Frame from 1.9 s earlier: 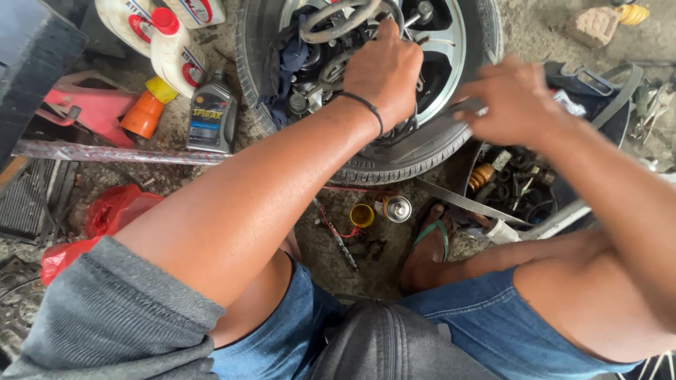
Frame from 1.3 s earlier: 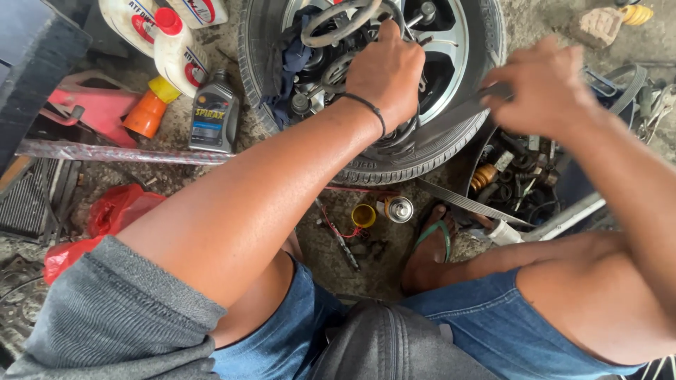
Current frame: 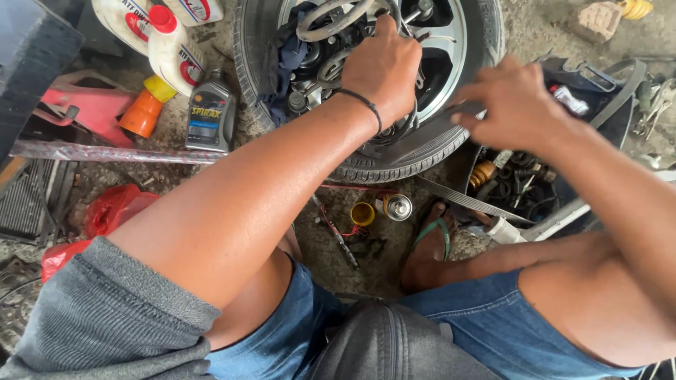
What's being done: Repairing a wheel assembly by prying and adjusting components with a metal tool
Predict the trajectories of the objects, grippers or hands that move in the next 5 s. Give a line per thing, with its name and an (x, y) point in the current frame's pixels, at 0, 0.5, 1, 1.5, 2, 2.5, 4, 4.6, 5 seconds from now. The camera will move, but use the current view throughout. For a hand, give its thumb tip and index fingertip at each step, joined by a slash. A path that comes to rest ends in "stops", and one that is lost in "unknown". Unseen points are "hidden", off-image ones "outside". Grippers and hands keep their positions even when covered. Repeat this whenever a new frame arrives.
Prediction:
dark-handled wire brush: (428, 131) (436, 130) (436, 128) (444, 121) (459, 113) (462, 112) (424, 140) (432, 132) (414, 142)
right hand: (453, 121)/(454, 103) (469, 114)/(466, 102) (466, 114)/(465, 97) (474, 106)/(473, 90) (493, 96)/(488, 86) (493, 97)/(489, 85) (440, 132)/(442, 112) (452, 117)/(451, 100) (432, 137)/(433, 115)

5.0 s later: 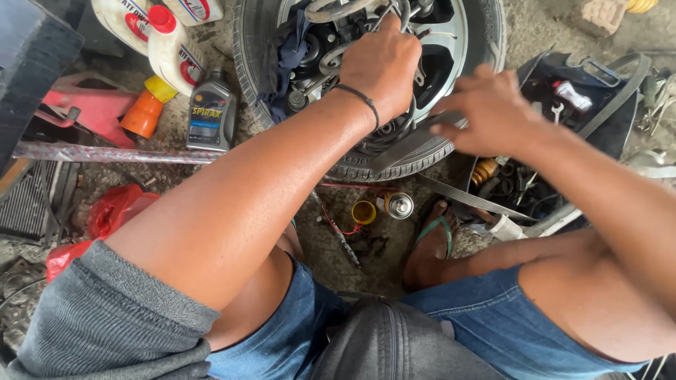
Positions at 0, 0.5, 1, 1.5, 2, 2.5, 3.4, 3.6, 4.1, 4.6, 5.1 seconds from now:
dark-handled wire brush: (414, 140) (432, 128) (450, 116) (467, 109) (455, 112) (439, 121) (424, 135) (435, 125) (428, 129) (424, 134) (462, 110)
right hand: (432, 135)/(433, 113) (454, 118)/(456, 103) (477, 101)/(477, 92) (493, 94)/(496, 81) (481, 95)/(480, 80) (455, 106)/(461, 86) (442, 129)/(448, 108) (451, 112)/(458, 96) (443, 120)/(451, 105) (440, 130)/(447, 109) (487, 100)/(488, 82)

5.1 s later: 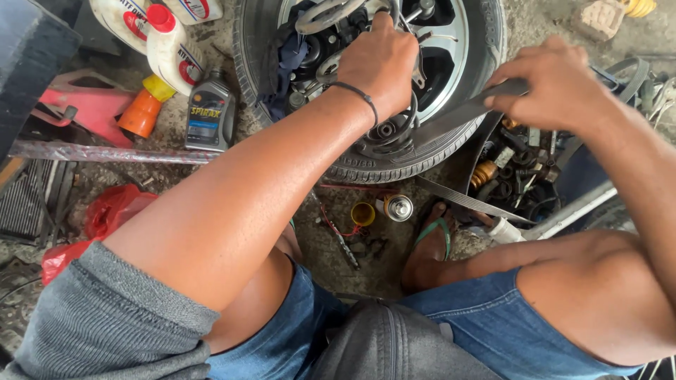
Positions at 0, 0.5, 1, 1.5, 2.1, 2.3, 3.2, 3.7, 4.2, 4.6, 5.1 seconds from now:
dark-handled wire brush: (465, 112) (475, 103) (456, 117) (467, 115) (464, 123) (453, 128) (470, 105) (462, 112) (437, 137) (449, 123) (402, 151)
left hand: (384, 84)/(395, 72) (387, 89)/(397, 71) (386, 88)/(398, 59) (382, 89)/(392, 67) (379, 85)/(389, 74) (381, 87)/(388, 73) (381, 88)/(388, 72) (380, 88)/(389, 70) (379, 88)/(387, 69) (380, 86)/(386, 66) (381, 84)/(387, 62)
right hand: (490, 102)/(491, 84) (503, 90)/(507, 74) (480, 100)/(482, 87) (493, 105)/(493, 92) (487, 113)/(485, 101) (473, 122)/(473, 105) (495, 97)/(499, 83) (486, 100)/(487, 85) (454, 133)/(454, 111) (471, 111)/(470, 94) (417, 148)/(423, 125)

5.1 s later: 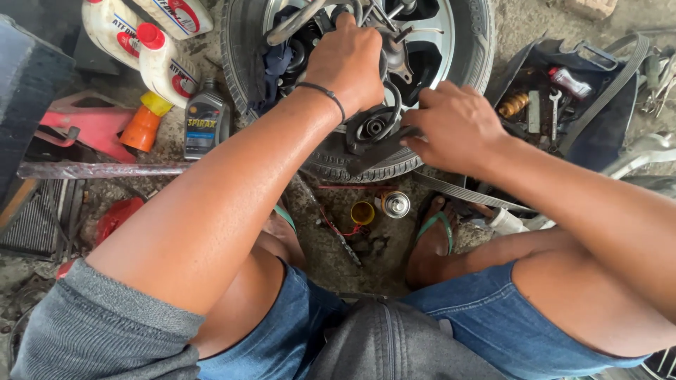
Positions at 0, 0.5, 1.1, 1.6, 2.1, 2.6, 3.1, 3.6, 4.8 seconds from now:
dark-handled wire brush: (389, 149) (444, 108) (449, 112) (465, 95) (468, 88) (474, 86) (443, 102) (425, 116) outside
large grey coil spring: (338, 58) (337, 60) (339, 59) (339, 60) (340, 59) (340, 59) (333, 57) (324, 57) (367, 72)
left hand: (363, 85)/(368, 62) (361, 87)/(369, 61) (362, 93)/(366, 68) (363, 95)/(363, 76) (365, 93)/(364, 74) (363, 92)/(365, 74) (357, 96)/(357, 67) (361, 104)/(340, 53) (377, 53)/(339, 78)
right hand: (402, 146)/(407, 122) (462, 98)/(473, 80) (473, 102)/(476, 81) (491, 86)/(493, 69) (491, 80)/(497, 59) (506, 74)/(512, 53) (466, 91)/(470, 72) (444, 107)/(451, 86) (453, 33)/(450, 57)

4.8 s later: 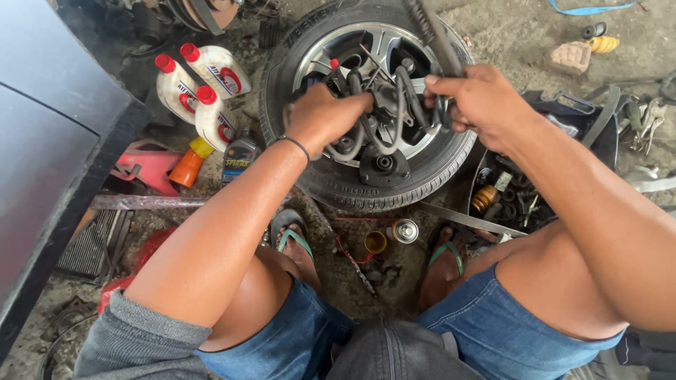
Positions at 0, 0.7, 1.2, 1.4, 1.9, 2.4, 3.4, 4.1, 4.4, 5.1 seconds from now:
dark-handled wire brush: (443, 51) (389, 68) (409, 65) (420, 53) (450, 33) (469, 34) (463, 66) (449, 75) (442, 75) (444, 76)
large grey coil spring: (368, 113) (399, 114) (406, 116) (410, 119) (405, 111) (407, 109) (404, 111) (402, 115) stops
left hand: (375, 99)/(347, 117) (407, 135)/(389, 154) (423, 131)/(397, 80) (411, 164)/(410, 94) (384, 153)/(395, 94) (418, 150)/(400, 94) (422, 145)/(394, 99) (417, 147)/(389, 108) (415, 149)/(388, 103) (410, 155)/(385, 102)
right hand: (428, 85)/(427, 101) (423, 96)/(426, 103) (431, 93)/(447, 101) (439, 90)/(451, 105) (446, 73)/(443, 79) (475, 67)/(476, 55) (488, 96)/(476, 64) (470, 111)/(452, 75) (462, 111)/(447, 73) (469, 112)/(450, 71)

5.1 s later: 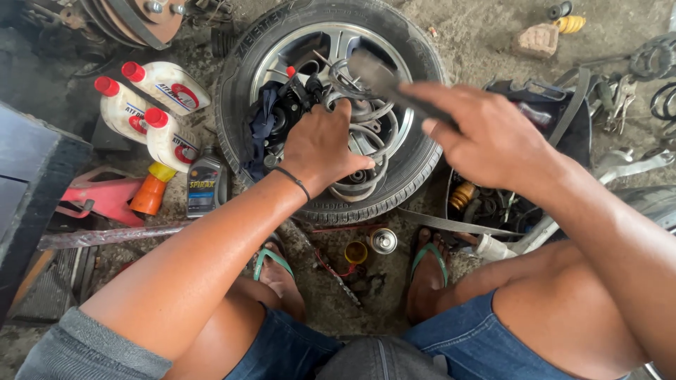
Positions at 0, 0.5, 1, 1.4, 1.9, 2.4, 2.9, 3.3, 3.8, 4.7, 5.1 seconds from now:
dark-handled wire brush: (396, 89) (427, 77) (403, 82) (402, 85) (408, 92) (429, 70) (411, 90) (432, 81) (416, 77) (423, 76) (428, 72)
right hand: (428, 127)/(404, 82) (460, 113)/(434, 69) (434, 119)/(412, 76) (430, 121)/(408, 78) (435, 121)/(410, 83) (460, 108)/(435, 63) (447, 119)/(418, 82) (469, 113)/(436, 73) (445, 117)/(423, 64) (448, 123)/(428, 75) (450, 114)/(438, 70)

